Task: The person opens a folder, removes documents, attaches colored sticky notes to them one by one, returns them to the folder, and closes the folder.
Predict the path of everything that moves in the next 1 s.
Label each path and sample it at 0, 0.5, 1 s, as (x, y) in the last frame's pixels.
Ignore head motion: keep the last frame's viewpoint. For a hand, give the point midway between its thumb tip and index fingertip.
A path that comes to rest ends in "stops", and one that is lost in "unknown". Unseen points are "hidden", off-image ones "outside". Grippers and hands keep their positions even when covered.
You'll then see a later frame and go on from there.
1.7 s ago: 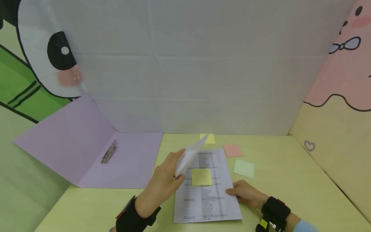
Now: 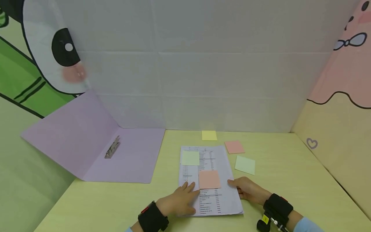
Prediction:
left hand: (194, 200) (159, 174) (133, 168)

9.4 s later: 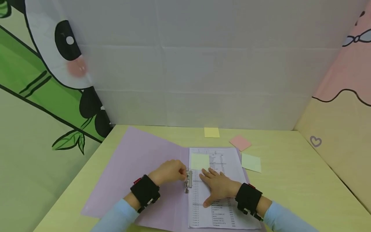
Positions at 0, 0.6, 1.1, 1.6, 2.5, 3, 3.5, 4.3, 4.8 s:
purple folder: (174, 187) (174, 187) (174, 187) (174, 187) (173, 185) (189, 182) (207, 177) (207, 180) (207, 180)
left hand: (179, 178) (183, 178) (184, 180) (184, 180) (99, 176) unknown

